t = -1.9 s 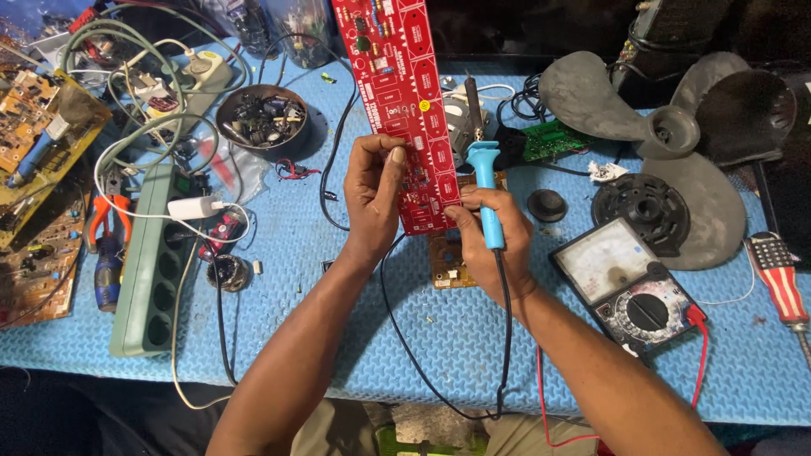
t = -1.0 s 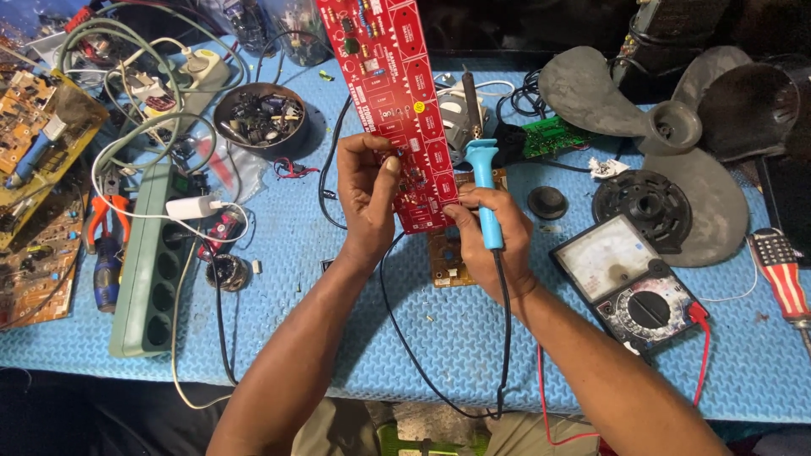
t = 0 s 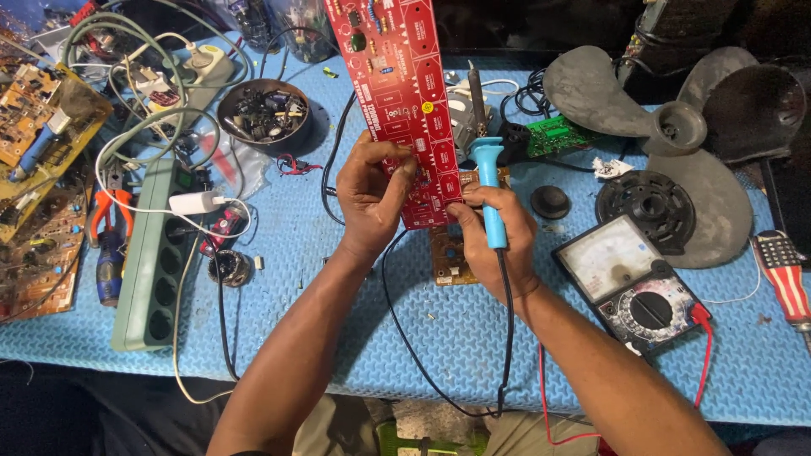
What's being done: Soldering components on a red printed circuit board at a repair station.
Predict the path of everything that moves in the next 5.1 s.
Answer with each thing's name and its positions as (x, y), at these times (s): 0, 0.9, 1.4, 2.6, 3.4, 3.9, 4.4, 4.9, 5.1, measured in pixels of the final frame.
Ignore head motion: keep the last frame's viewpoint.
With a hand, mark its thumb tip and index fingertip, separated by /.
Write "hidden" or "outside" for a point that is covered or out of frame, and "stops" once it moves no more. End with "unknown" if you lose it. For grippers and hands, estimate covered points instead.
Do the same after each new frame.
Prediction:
red printed circuit board: (403, 104) (401, 102) (404, 109) (401, 111) (408, 108) (421, 105) stops
left hand: (409, 161)/(405, 156) (404, 157)/(398, 142) (410, 167)/(385, 147) (408, 156)/(386, 147) (395, 167)/(362, 138) (392, 167)/(400, 129) (388, 159)/(406, 132) stops

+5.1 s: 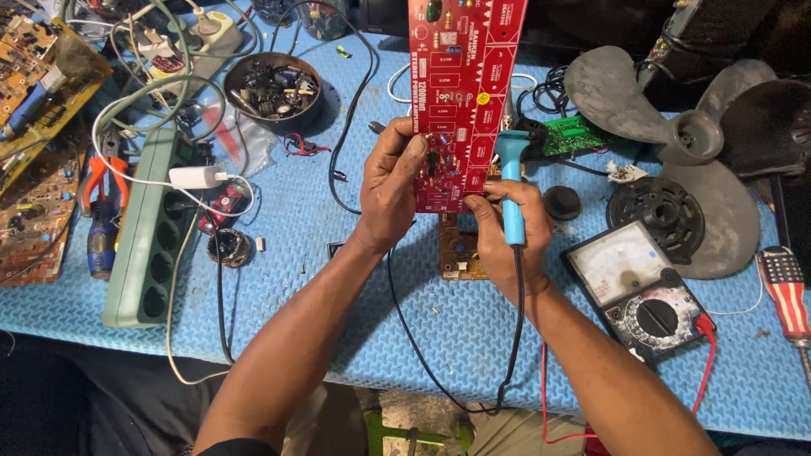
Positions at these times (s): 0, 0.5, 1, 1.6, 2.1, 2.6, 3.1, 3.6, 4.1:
red printed circuit board: (459, 91) (459, 93) (463, 88) (460, 78) (457, 77) (458, 78) (458, 78) (481, 63) (513, 52)
blue soldering iron: (511, 158) (510, 159) (510, 157) (514, 155) (512, 154) (510, 154) (510, 155) (529, 149) (556, 148)
left hand: (417, 143)/(437, 125) (416, 139)/(437, 128) (414, 140)/(438, 118) (416, 132)/(429, 103) (415, 131)/(426, 101) (417, 130)/(430, 103) (418, 132)/(429, 104) (367, 123)/(378, 76) (356, 196)/(387, 145)
right hand: (475, 195)/(493, 187) (474, 196)/(492, 185) (472, 195)/(491, 184) (477, 196)/(498, 181) (477, 196)/(498, 180) (475, 196)/(495, 181) (475, 196)/(495, 180) (490, 185)/(508, 176) (510, 181)/(531, 174)

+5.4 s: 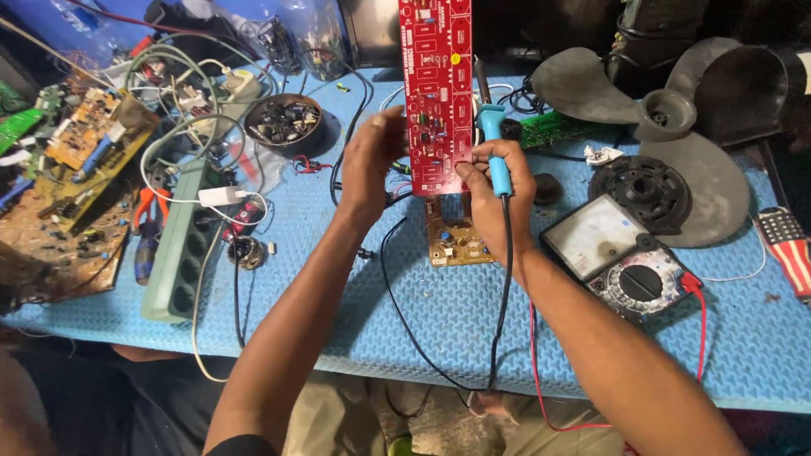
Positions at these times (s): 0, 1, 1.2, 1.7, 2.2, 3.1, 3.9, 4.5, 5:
red printed circuit board: (437, 61) (410, 75) (413, 80) (395, 91) (386, 101) (381, 110) (390, 104) stops
blue soldering iron: (492, 128) (472, 131) (469, 135) (465, 141) (456, 148) (452, 153) stops
left hand: (381, 117)/(403, 108) (416, 154)/(406, 110) (416, 159)/(409, 118) (396, 155)/(403, 120) (386, 141)/(403, 129) (390, 147)/(392, 137) (390, 153)/(390, 124) stops
right hand: (460, 160)/(474, 151) (443, 168)/(457, 159) (443, 174)/(454, 163) (439, 180)/(450, 169) (433, 188)/(443, 177) stops

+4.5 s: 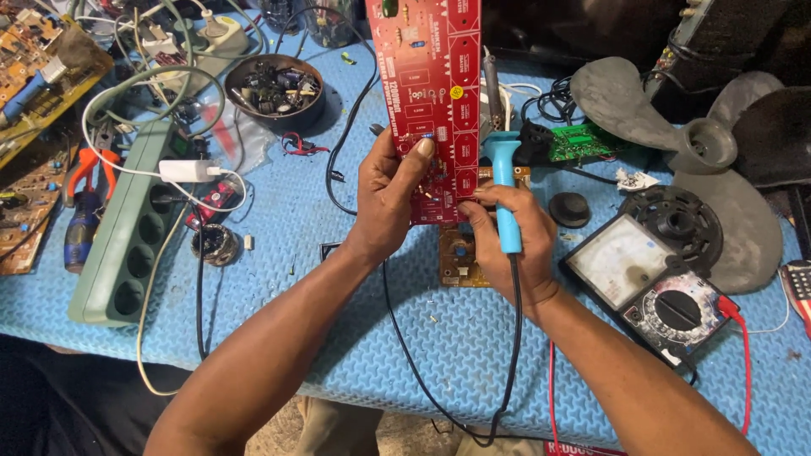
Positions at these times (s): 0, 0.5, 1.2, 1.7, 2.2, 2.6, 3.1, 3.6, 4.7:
left hand: (423, 145)/(428, 117) (423, 151)/(427, 116) (439, 141)/(414, 91) (441, 136)/(432, 116) (435, 135)/(431, 125) (433, 137)/(430, 131) (434, 134)/(439, 127) (432, 141)/(426, 105) (424, 130)/(430, 118)

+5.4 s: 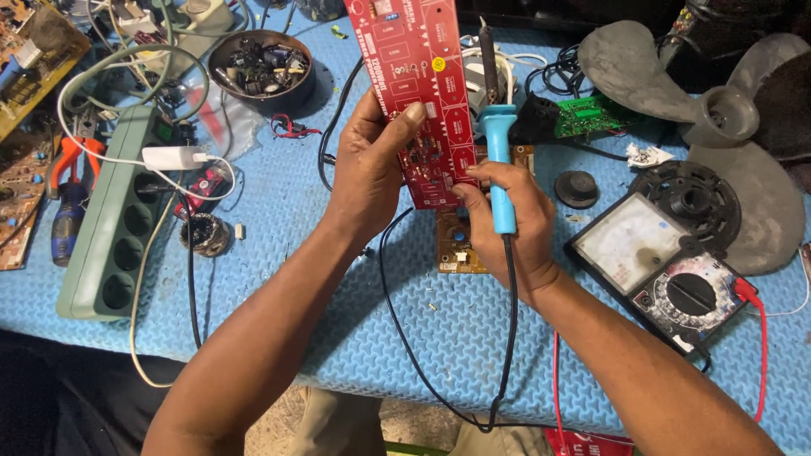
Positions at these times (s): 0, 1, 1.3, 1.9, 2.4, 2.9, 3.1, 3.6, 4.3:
red printed circuit board: (414, 68) (448, 63) (444, 62) (445, 63) (446, 64) (450, 65) (450, 66) (457, 62) (464, 59)
left hand: (416, 111)/(421, 85) (408, 114)/(423, 70) (397, 102)/(425, 74) (406, 110)/(424, 73) (413, 116)/(432, 77) (416, 126)/(427, 74) (420, 135)/(430, 81) (425, 142)/(435, 79) (430, 132)/(446, 93)
right hand: (459, 189)/(475, 173) (462, 184)/(486, 163) (462, 185)/(482, 165) (461, 186)/(482, 168) (461, 186)/(482, 167) (463, 186)/(482, 166) (463, 188)/(482, 166) (466, 186)/(489, 164) (466, 184)/(490, 161)

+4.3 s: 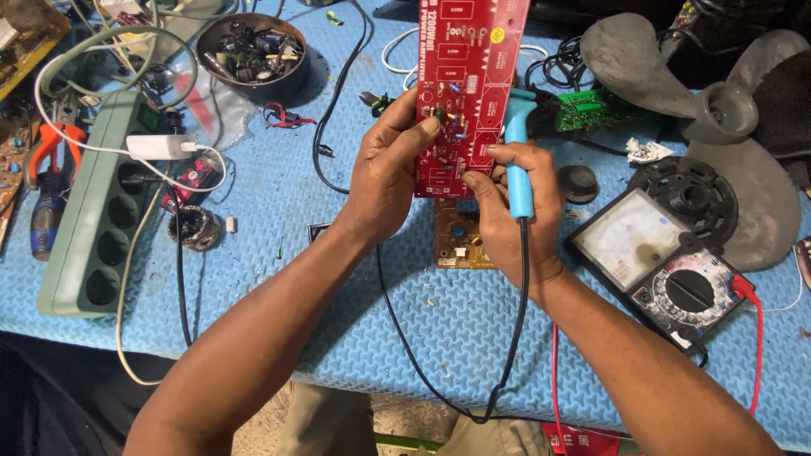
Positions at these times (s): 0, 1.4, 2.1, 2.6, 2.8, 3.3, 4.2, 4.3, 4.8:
left hand: (433, 122)/(449, 81) (425, 148)/(447, 81) (425, 135)/(445, 85) (432, 123)/(447, 82) (434, 126)/(444, 81) (427, 133)/(438, 83) (427, 146)/(447, 87) stops

